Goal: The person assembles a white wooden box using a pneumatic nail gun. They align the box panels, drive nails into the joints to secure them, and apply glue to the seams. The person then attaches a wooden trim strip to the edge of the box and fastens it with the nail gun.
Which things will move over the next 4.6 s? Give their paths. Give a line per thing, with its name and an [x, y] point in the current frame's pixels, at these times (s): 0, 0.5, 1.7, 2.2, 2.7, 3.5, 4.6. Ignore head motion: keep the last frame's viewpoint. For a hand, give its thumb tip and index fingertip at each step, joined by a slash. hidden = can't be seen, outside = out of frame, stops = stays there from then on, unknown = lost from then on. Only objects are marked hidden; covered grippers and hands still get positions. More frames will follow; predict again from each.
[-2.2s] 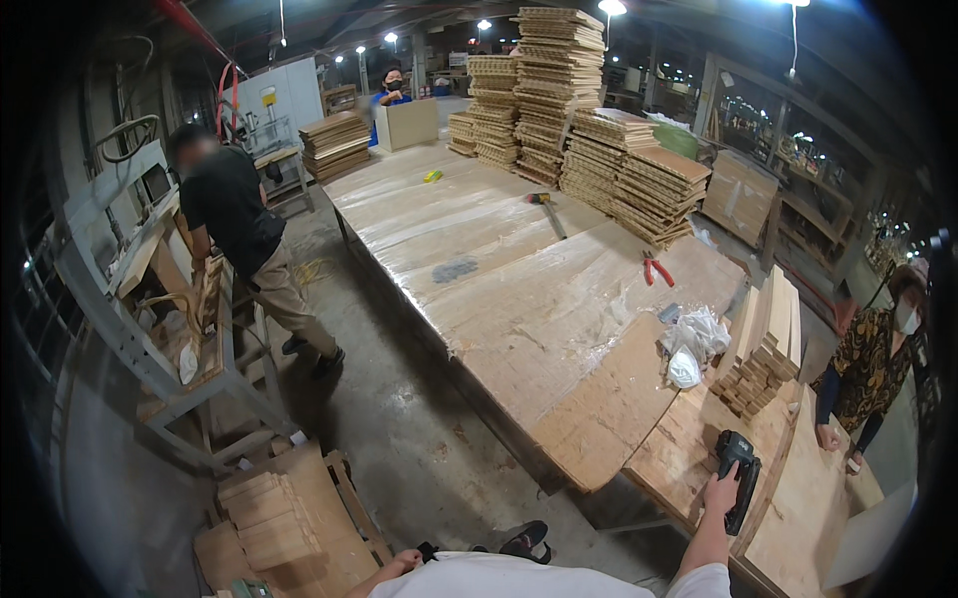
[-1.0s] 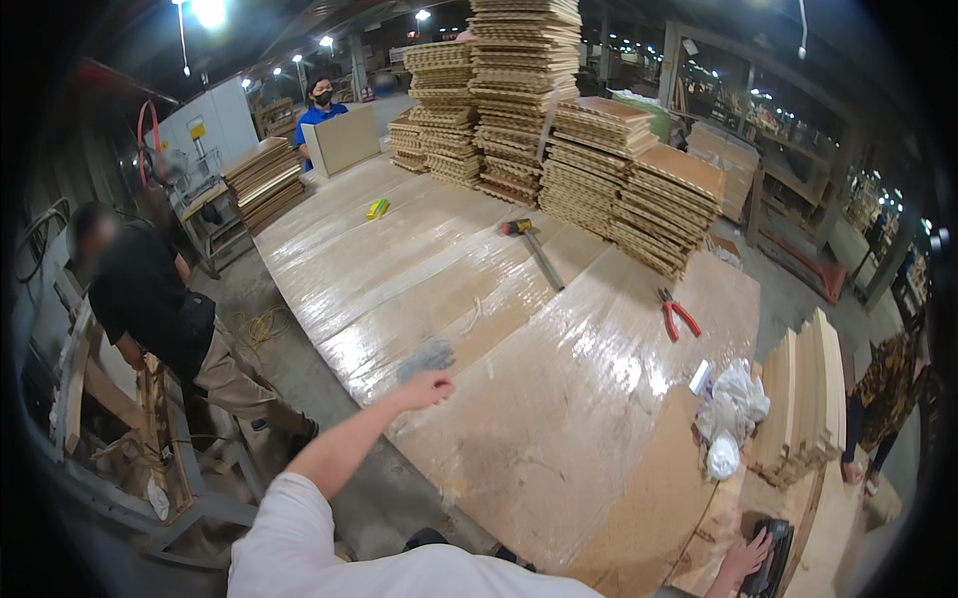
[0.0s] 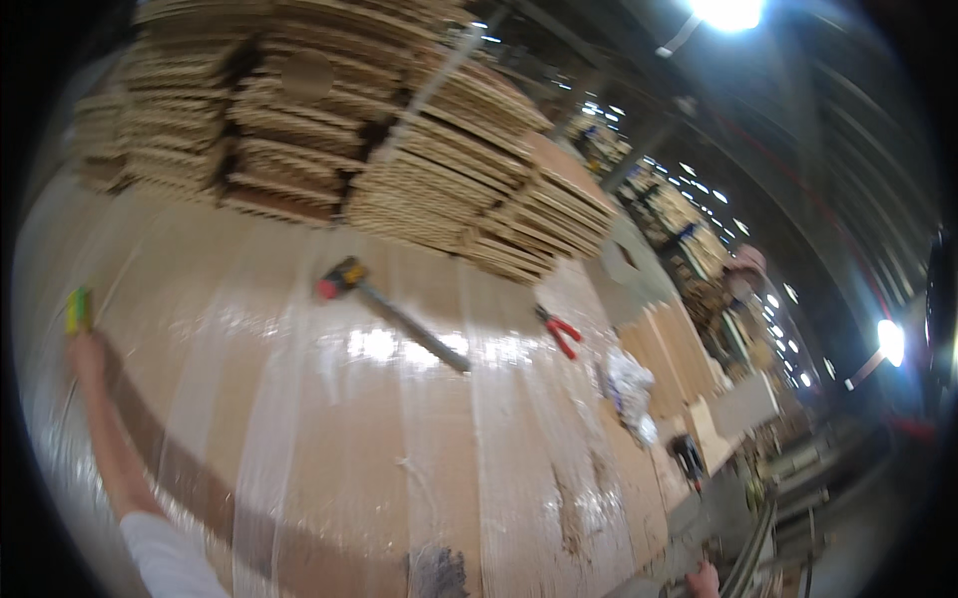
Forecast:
yellow and green nail box: [79, 311] [95, 355] hidden hidden [93, 335] [501, 574] [628, 472]
left hand: [79, 334]/[71, 336] [99, 345]/[84, 325] unknown
right hand: [675, 562]/[691, 546] [657, 576]/[666, 568] [646, 590]/[650, 588] [637, 586]/[641, 583] [620, 577]/[622, 574] outside/[615, 597] [653, 552]/[648, 549]

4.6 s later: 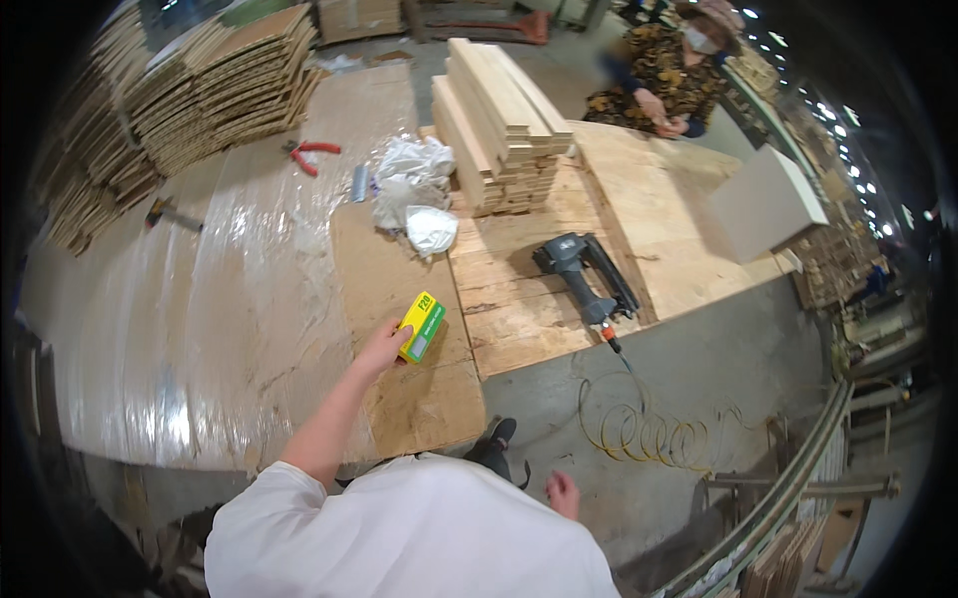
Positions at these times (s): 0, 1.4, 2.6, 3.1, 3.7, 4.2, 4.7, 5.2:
yellow and green nail box: [421, 327] [452, 351] [394, 353] [412, 352] [415, 340] [348, 254] [345, 163] [342, 174]
left hand: [410, 330]/[409, 330] [427, 363]/[422, 330] [384, 360]/[364, 337] [397, 368]/[367, 365] [412, 361]/[398, 326] [356, 258]/[336, 253] [351, 177]/[334, 168] [334, 258]/[329, 255]
right hand: [551, 478]/[554, 470] [573, 285]/[577, 266] [573, 285]/[578, 268] [574, 286]/[579, 268] [573, 287]/[579, 270] [578, 290]/[587, 274] stops

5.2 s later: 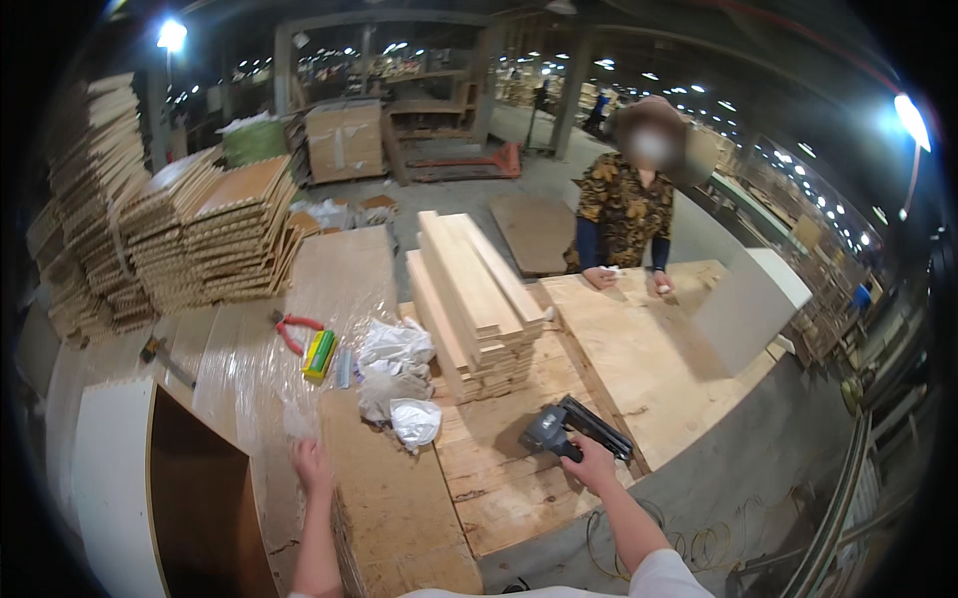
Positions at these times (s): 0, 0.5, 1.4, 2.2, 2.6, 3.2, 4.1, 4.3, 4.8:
black pneumatic nail gun: [569, 432] [564, 430] [558, 431] [567, 431] [567, 433] [569, 432] [565, 432] [580, 454] outside
white wooden drawer box: [168, 493] [160, 507] [166, 513] [180, 546] [158, 516] [220, 514] [281, 568] [273, 585] [261, 593]
left hand: [319, 444]/[314, 440] outside unknown
right hand: [561, 459]/[571, 441] [554, 452]/[561, 433] [545, 451]/[554, 437] [559, 446]/[564, 424] [561, 446]/[566, 428] [562, 452]/[570, 433] [564, 447]/[563, 420] [587, 468]/[577, 442] outside/[467, 590]

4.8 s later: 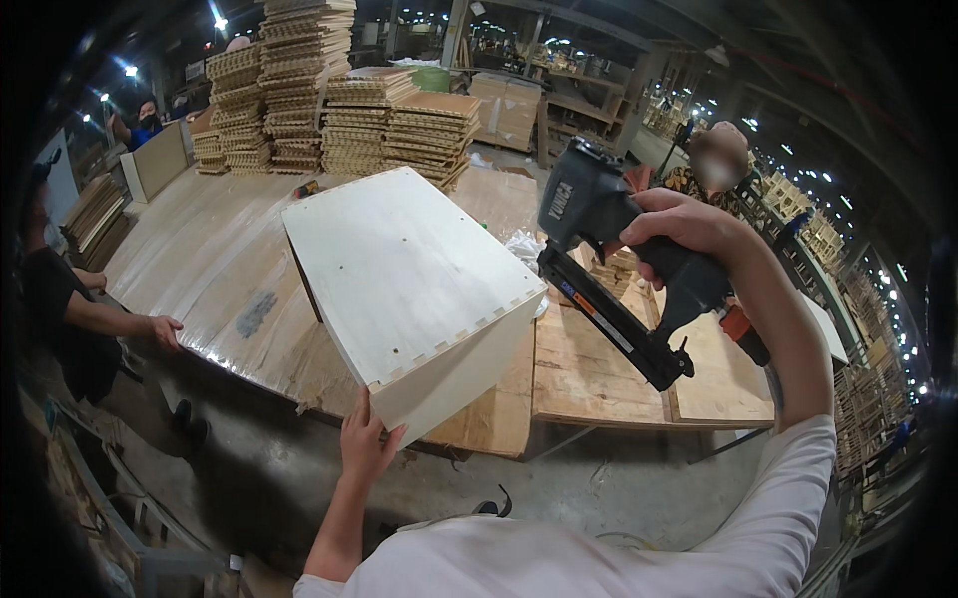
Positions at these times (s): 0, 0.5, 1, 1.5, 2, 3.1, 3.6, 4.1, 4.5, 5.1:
black pneumatic nail gun: [621, 254] [611, 263] [596, 261] [571, 279] [534, 296] [585, 391] [569, 383] [520, 198] [641, 249] [656, 301]
white wooden drawer box: [412, 299] [411, 295] [406, 298] [403, 302] [391, 311] [407, 295] [393, 308] [400, 301] [474, 303] [466, 303]
left hand: [402, 430]/[392, 407] [399, 430]/[390, 411] [399, 432]/[388, 409] [402, 429]/[393, 408] [394, 439]/[377, 436] [285, 288]/[285, 292] [229, 288]/[241, 281] [348, 438]/[331, 447] [557, 424]/[550, 394] [412, 474]/[406, 472]
right hand: [630, 237]/[619, 234] [608, 244]/[600, 243] [604, 256]/[593, 248] [578, 273]/[569, 266] [548, 294]/[532, 284] [592, 421]/[580, 386] [581, 415]/[570, 385] [519, 211]/[510, 188] [656, 235]/[640, 226] [664, 284]/[654, 284]

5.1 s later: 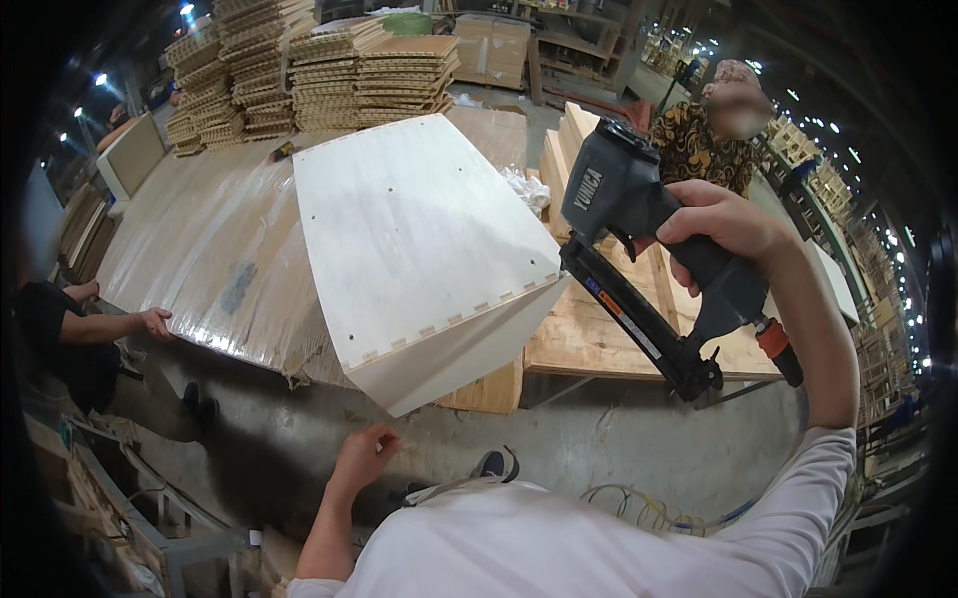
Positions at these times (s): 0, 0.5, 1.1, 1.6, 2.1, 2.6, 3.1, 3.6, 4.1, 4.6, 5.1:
black pneumatic nail gun: [656, 251] [655, 248] [597, 256] [550, 268] [461, 288] [459, 296] [715, 274] [671, 275] [671, 262] [638, 195] [579, 194]
white wooden drawer box: [424, 262] [418, 256] [392, 267] [381, 278] [336, 298] [336, 298] [396, 273] [347, 225] [345, 223] [378, 246] [369, 243]
left hand: [401, 441]/[395, 438] [392, 415]/[381, 412] [394, 403]/[379, 399] [393, 403]/[379, 400] [372, 426]/[359, 423] [384, 427]/[368, 410] [433, 389]/[428, 378] [284, 214]/[306, 212] [414, 340]/[410, 331] [297, 230]/[311, 229] [298, 228]/[313, 223]
right hand: [665, 231]/[653, 230] [670, 233]/[651, 228] [617, 256]/[603, 252] [587, 280]/[562, 262] [497, 312]/[486, 288] [499, 323]/[480, 284] [742, 277]/[728, 238] [697, 269]/[686, 245] [692, 279]/[673, 227] [676, 192]/[646, 176] [589, 174]/[578, 176]

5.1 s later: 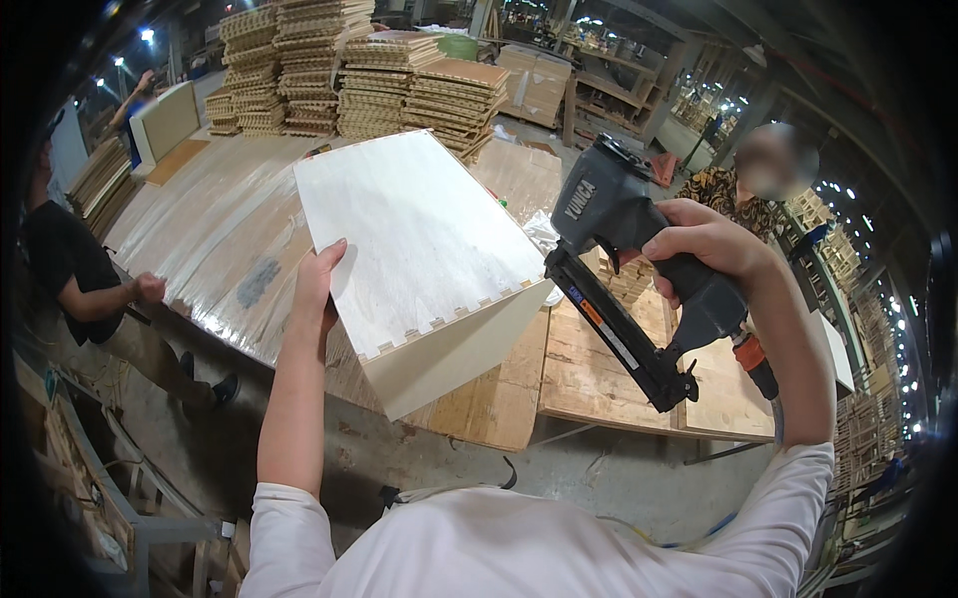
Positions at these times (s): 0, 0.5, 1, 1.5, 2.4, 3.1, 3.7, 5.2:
black pneumatic nail gun: [636, 263] [622, 262] [558, 275] [475, 289] [698, 350] [700, 332] [689, 276] [631, 293]
white wooden drawer box: [419, 272] [417, 271] [405, 277] [378, 279] [365, 281] [410, 244] [452, 272] [448, 278]
left hand: [343, 241]/[357, 238] [345, 243]/[359, 240] [348, 241]/[360, 238] [353, 239]/[368, 233] [314, 292]/[327, 273] [458, 270]/[459, 255] [382, 385]/[362, 372] [419, 409]/[403, 391]
right hand: [650, 249]/[636, 245] [633, 251]/[622, 247] [582, 275]/[567, 261] [508, 309]/[489, 289] [718, 370]/[699, 326] [722, 350]/[705, 312] [719, 278]/[693, 251] [652, 299]/[636, 287]

